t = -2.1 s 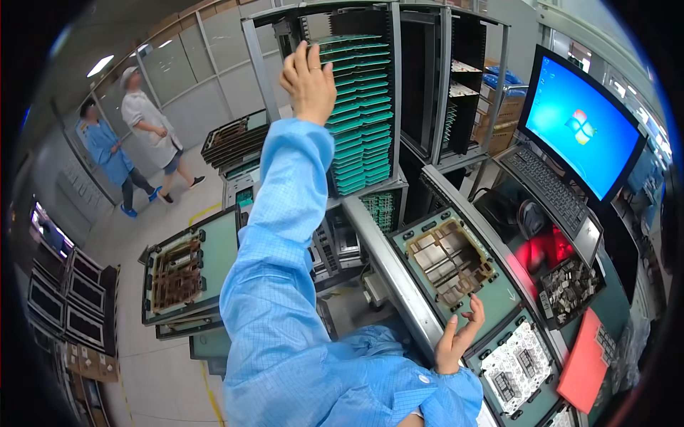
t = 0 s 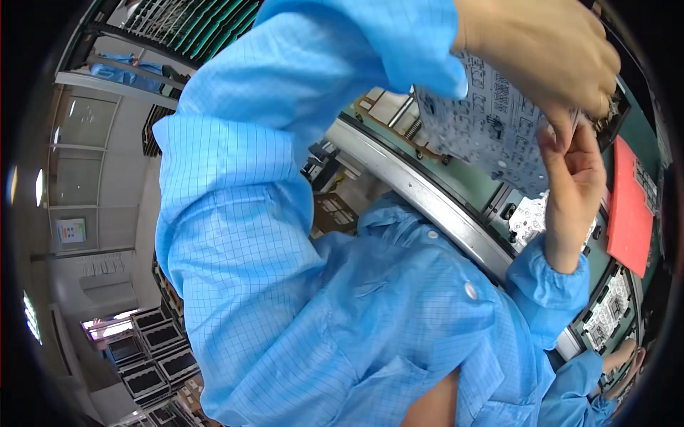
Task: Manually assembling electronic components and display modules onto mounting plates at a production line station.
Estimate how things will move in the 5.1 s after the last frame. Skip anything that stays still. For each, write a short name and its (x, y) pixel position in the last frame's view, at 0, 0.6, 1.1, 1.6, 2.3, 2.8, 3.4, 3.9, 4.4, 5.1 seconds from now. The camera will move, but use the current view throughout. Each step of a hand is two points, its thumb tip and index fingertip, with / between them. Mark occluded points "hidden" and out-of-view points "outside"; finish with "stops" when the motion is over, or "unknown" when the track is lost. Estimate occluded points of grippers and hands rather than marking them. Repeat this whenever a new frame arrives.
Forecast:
white printed circuit board: (486, 123) (484, 48) (469, 34) (514, 11) (529, 37) (446, 92) (432, 94) (425, 107) (431, 107) (429, 112)
left hand: (564, 132)/(574, 84) (398, 101)/(397, 92) (418, 173)/(422, 157) (466, 102)/(466, 90) (427, 62)/(433, 52) (424, 48)/(426, 44) (322, 62)/(326, 59) (369, 117)/(372, 100) (401, 128)/(395, 99) (438, 138)/(449, 108)
right hand: (549, 134)/(559, 100) (521, 33)/(521, 15) outside unknown

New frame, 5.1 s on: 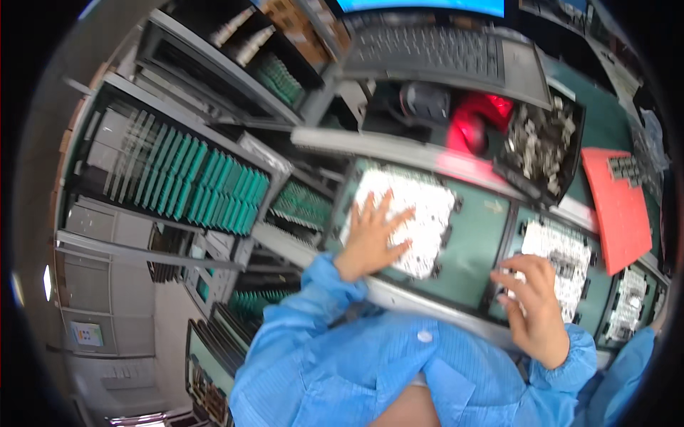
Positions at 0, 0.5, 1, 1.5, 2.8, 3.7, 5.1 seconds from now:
white printed circuit board: (401, 221) (405, 227) (420, 228) stops
left hand: (413, 245)/(418, 213) (433, 246)/(433, 209) (434, 239)/(435, 204) (435, 240)/(436, 206) (361, 255)/(361, 246) (409, 284)/(418, 280) (368, 214)/(357, 209)
right hand: (509, 305)/(501, 279) (508, 296)/(498, 272) (470, 201)/(449, 179) (480, 200)/(452, 186) (469, 248)/(435, 242) (510, 293)/(496, 269) (503, 141)/(508, 124)

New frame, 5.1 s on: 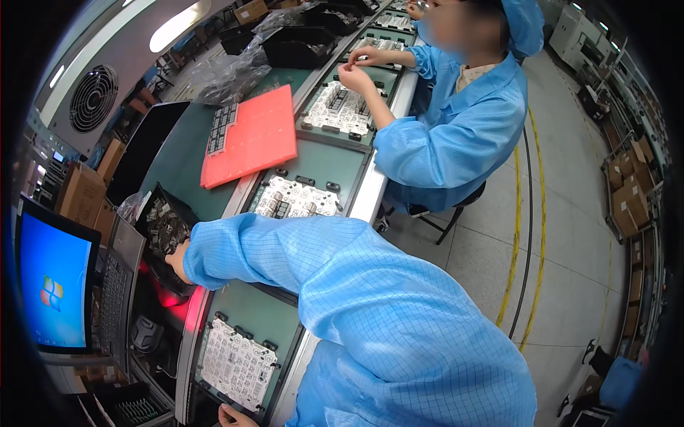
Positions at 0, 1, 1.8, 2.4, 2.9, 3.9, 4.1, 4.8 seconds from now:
bunch of metal coil springs: hidden (189, 237) (234, 351) stops
left hand: (221, 404)/(223, 408) (240, 401)/(236, 402) (243, 361)/(230, 349) (237, 367)/(231, 357) (234, 365)/(230, 355) (245, 358)/(231, 354) stops
right hand: (181, 274)/(171, 264) (190, 242)/(185, 236) (233, 346)/(226, 341) (231, 340)/(227, 338) (236, 349)/(225, 342) (233, 344)/(218, 335) stops

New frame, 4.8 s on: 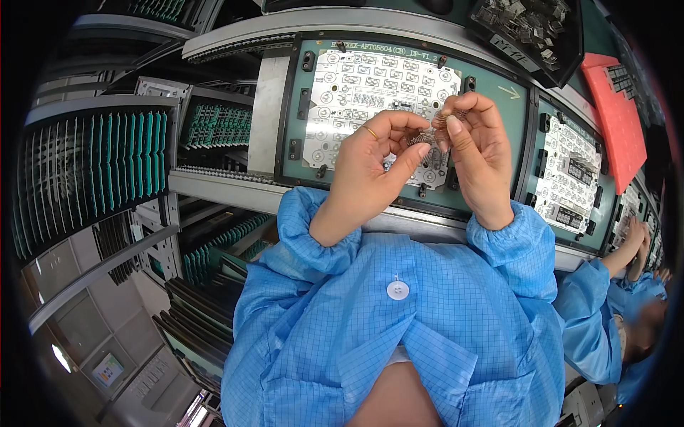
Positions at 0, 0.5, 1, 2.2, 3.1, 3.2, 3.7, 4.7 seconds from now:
bunch of metal coil springs: (432, 132) (433, 133) (413, 124) (425, 123) (414, 122) (407, 125) (415, 129) (413, 121)
left hand: (423, 154)/(423, 123) (423, 153)/(426, 125) (409, 134)/(404, 107) (415, 131)/(417, 122) (393, 115)/(402, 126) (390, 115)/(402, 134) (410, 125)/(407, 118) (411, 131)/(406, 116)
right hand: (453, 125)/(455, 101) (450, 122)/(445, 101) (439, 124)/(442, 97) (436, 124)/(434, 101) (424, 129)/(426, 103) (423, 130)/(424, 104) stops

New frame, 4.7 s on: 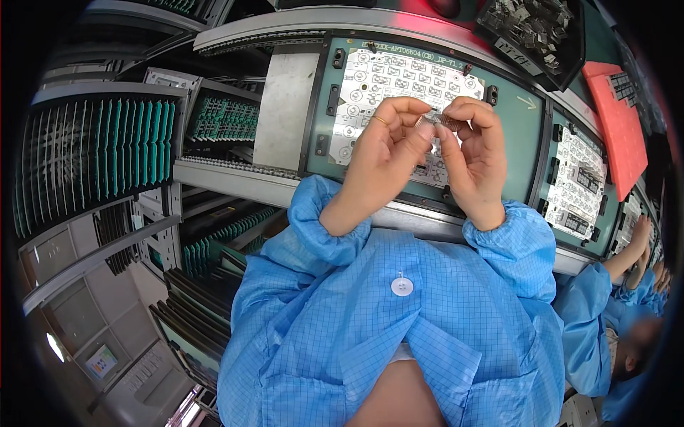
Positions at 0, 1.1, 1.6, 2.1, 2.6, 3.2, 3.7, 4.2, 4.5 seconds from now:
bunch of metal coil springs: (435, 123) (422, 134) (427, 124) (427, 127) (423, 128) (423, 128) (420, 126) (412, 122) (413, 127)
left hand: (434, 132)/(428, 117) (414, 122)/(407, 161) (424, 140)/(420, 110) (409, 120)/(417, 151) (409, 124)/(415, 113) (400, 122)/(412, 135) (409, 136)/(410, 138) (395, 127)/(405, 128) (397, 132)/(407, 136)
right hand: (440, 134)/(449, 110) (434, 138)/(440, 120) (435, 130)/(455, 98) (434, 134)/(453, 107) (427, 137)/(448, 108) (427, 136)/(449, 106) (427, 132)/(447, 108) (418, 130)/(423, 87) (421, 129)/(415, 100)

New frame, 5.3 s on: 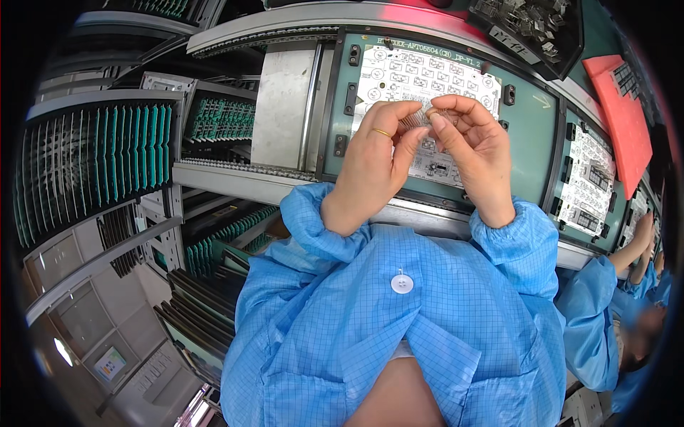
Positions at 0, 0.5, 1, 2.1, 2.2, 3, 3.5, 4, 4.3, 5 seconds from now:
bunch of metal coil springs: (423, 117) (425, 124) (417, 130) (446, 130) (446, 130) (453, 141) (451, 154) (444, 135) (452, 142) (421, 115)
left hand: (423, 133)/(418, 109) (413, 125)/(414, 118) (410, 116)/(424, 134) (401, 107)/(396, 85) (421, 130)/(424, 102) (444, 132)/(452, 129) (450, 147)/(458, 144) (435, 136)/(444, 121) (448, 145)/(455, 130) (430, 125)/(434, 106)
right hand: (436, 121)/(432, 101) (434, 122)/(435, 100) (428, 128)/(428, 105) (498, 128)/(496, 107) (500, 128)/(500, 108) (474, 147)/(471, 134) (490, 130)/(489, 119) (465, 147)/(462, 135) (463, 149)/(466, 138) (546, 140)/(535, 118)

